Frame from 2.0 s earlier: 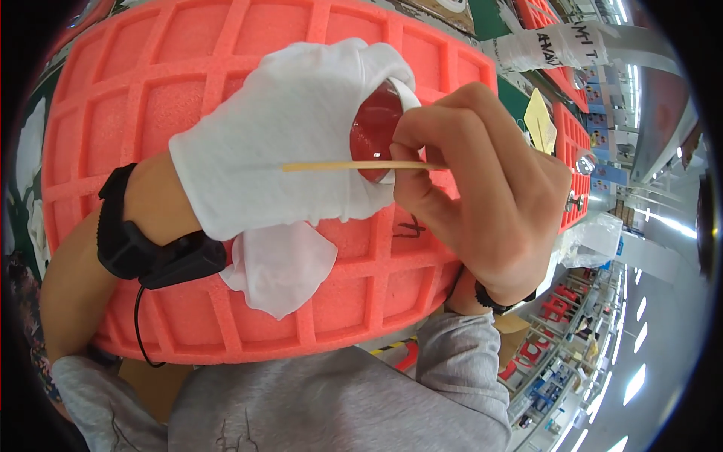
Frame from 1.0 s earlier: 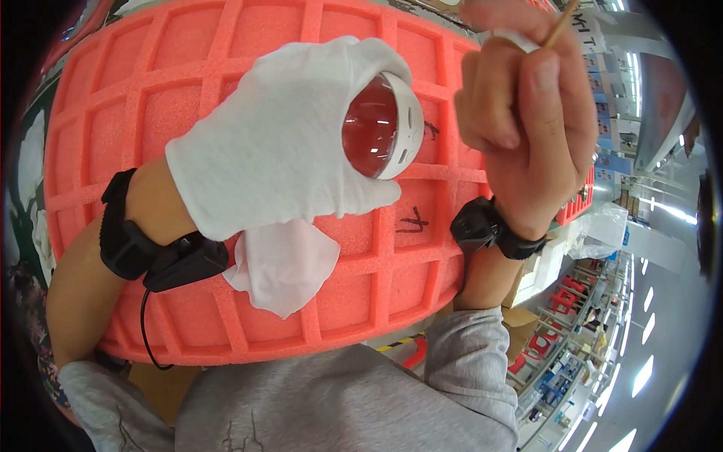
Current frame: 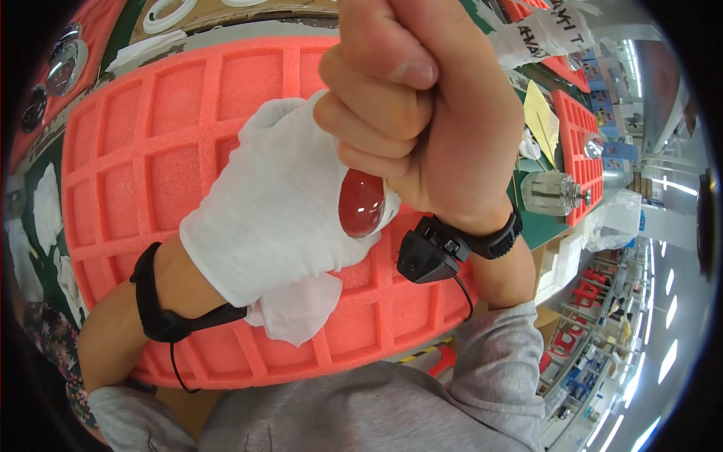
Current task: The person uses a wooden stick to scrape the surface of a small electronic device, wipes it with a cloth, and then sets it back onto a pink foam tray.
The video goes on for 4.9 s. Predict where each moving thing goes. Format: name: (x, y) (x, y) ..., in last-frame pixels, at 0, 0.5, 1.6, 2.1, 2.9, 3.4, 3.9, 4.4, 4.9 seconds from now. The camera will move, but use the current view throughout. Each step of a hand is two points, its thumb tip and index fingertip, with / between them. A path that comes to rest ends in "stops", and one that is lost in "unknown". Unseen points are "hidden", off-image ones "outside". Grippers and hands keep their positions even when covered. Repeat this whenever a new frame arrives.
glass globe device with white base: (366, 203) (370, 213) (393, 171) (413, 183) (406, 181) outside outside (416, 410) (428, 199)
thin wooden stick: (385, 184) hidden hidden hidden (574, 53) hidden hidden (658, 113) (645, 139)
left hand: (366, 203)/(369, 171) (381, 218)/(380, 171) (383, 215)/(457, 101) (405, 230)/(479, 127) (374, 263)/(450, 124) outside/(258, 439) outside (379, 431)/(467, 385) (430, 246)/(474, 148)
right hand: (451, 0)/(452, 96) (495, 56)/(479, 131) unknown

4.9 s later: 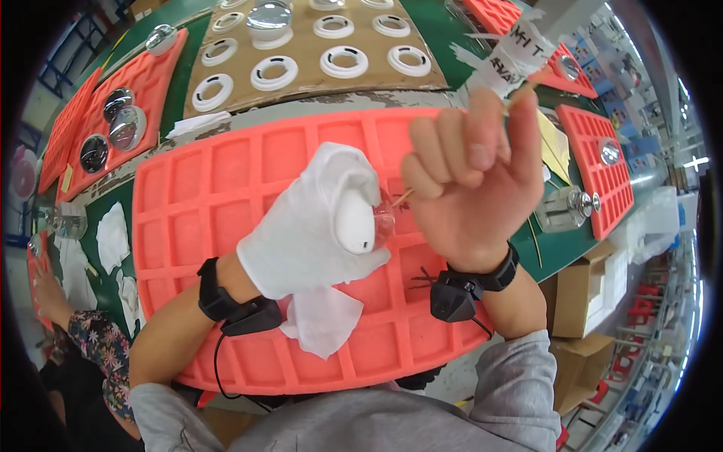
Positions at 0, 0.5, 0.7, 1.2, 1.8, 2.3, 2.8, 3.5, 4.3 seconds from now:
glass globe device with white base: (363, 221) (378, 211) (376, 212) (372, 225) (370, 220) (366, 218) (362, 232) stops
thin wooden stick: (469, 138) (445, 140) (448, 140) (429, 161) (405, 184) (398, 188) hidden hidden hidden
left hand: (375, 251)/(382, 188) (400, 248)/(393, 181) (395, 243)/(391, 174) (400, 237)/(396, 174) (390, 242)/(394, 188) (390, 236)/(389, 176) (384, 251)/(385, 185) (384, 251)/(382, 190) (377, 255)/(380, 199)
right hand: (530, 90)/(490, 157) (475, 86)/(457, 146) (473, 76)/(451, 144) (450, 92)/(425, 175) (431, 85)/(410, 161) (418, 73)/(415, 160) unknown

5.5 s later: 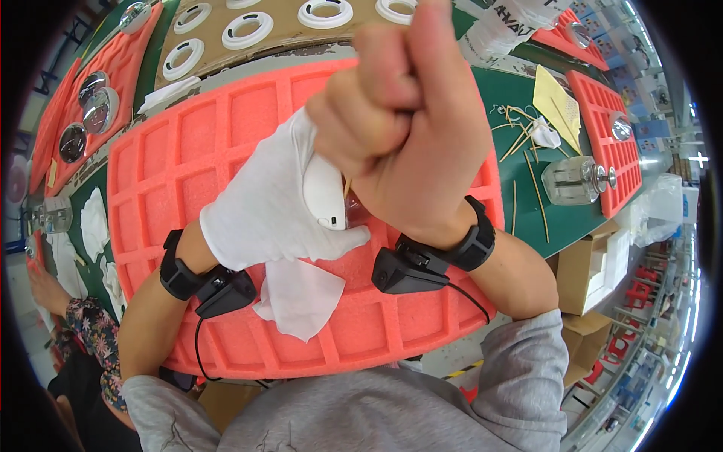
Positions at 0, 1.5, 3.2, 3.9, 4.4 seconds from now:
glass globe device with white base: (332, 197) (324, 204) (318, 202) stops
thin wooden stick: (347, 188) (325, 215) (348, 147) (352, 140) (348, 140)
left hand: (360, 236)/(357, 138) (340, 251)/(336, 164) (326, 245)/(325, 155) (323, 244)/(324, 153) (322, 245)/(325, 149)
right hand: (433, 6)/(382, 134) (370, 36)/(392, 150) (365, 56)/(375, 162) (371, 47)/(375, 153) (364, 45)/(371, 151)

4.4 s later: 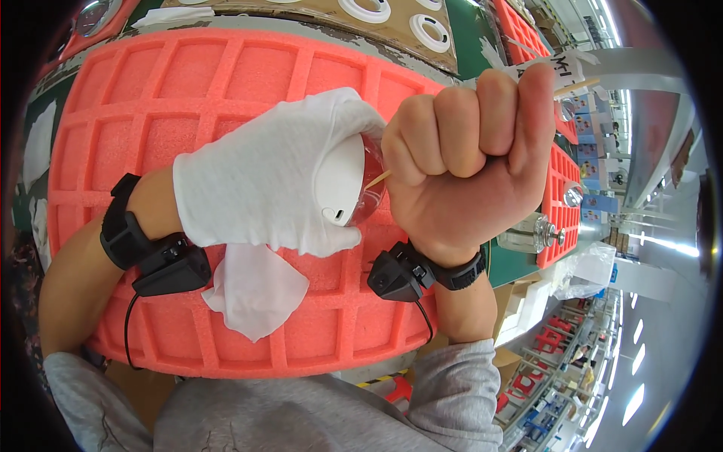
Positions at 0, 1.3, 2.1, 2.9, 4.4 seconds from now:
thin wooden stick: (479, 130) (470, 130) (474, 126) (468, 131) (457, 121)
left hand: (343, 232)/(381, 125) (342, 226)/(376, 132) (345, 227)/(367, 145) (340, 229)/(367, 143) (337, 232)/(368, 138)
right hand: (550, 71)/(497, 151) (543, 72)/(491, 153) (547, 69)/(492, 156) (540, 61)/(487, 151) (529, 54)/(482, 141)

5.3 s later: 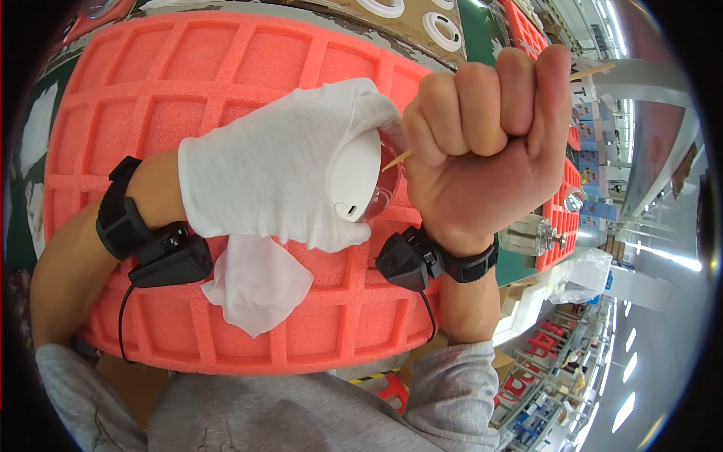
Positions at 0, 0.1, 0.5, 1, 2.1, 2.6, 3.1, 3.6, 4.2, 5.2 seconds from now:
thin wooden stick: (498, 112) (499, 111) (502, 109) (507, 118) (532, 110) (519, 111) (645, 166) (423, 207) (381, 178) (435, 142)
left hand: (354, 223)/(391, 125) (355, 223)/(394, 127) (355, 218)/(395, 122) (360, 227)/(395, 129) (383, 227)/(402, 138) (371, 228)/(392, 147) (375, 211)/(405, 131) (352, 213)/(396, 141) (329, 204)/(326, 181) (362, 217)/(399, 145)

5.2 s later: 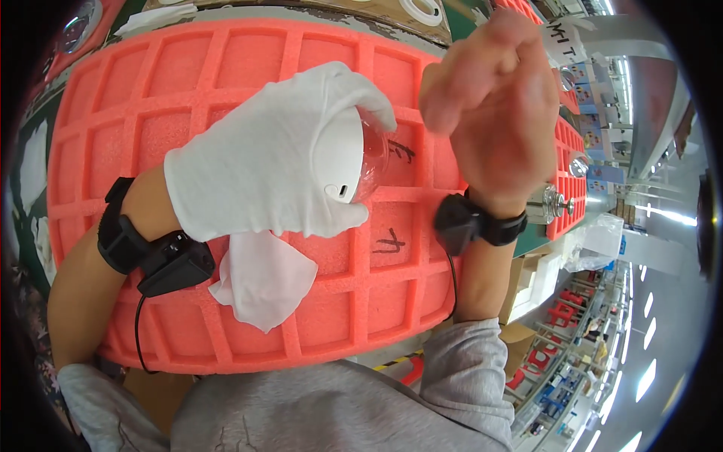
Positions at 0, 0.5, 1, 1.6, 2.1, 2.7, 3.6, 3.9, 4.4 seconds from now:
glass globe device with white base: (351, 154) (351, 153) (346, 150) (348, 147) (341, 152) (340, 152) (347, 145) (349, 145) (359, 137)
thin wooden stick: (406, 115) (436, 88) (422, 84) (427, 76) (415, 86) (414, 85) (439, 66) (455, 56) (477, 43)
left hand: (347, 202)/(376, 124) (350, 201)/(378, 121) (343, 192)/(372, 124) (352, 192)/(374, 129) (339, 187)/(364, 122) (336, 186)/(365, 117) (343, 190)/(377, 110) (350, 190)/(379, 110) (368, 193)/(391, 107)
right hand: (512, 61)/(458, 37) (463, 49)/(408, 111) (434, 45)/(400, 113) (441, 42)/(406, 103) (435, 55)/(393, 109) (432, 58)/(386, 109) (443, 44)/(406, 107) (452, 42)/(416, 109) (472, 31)/(440, 102)

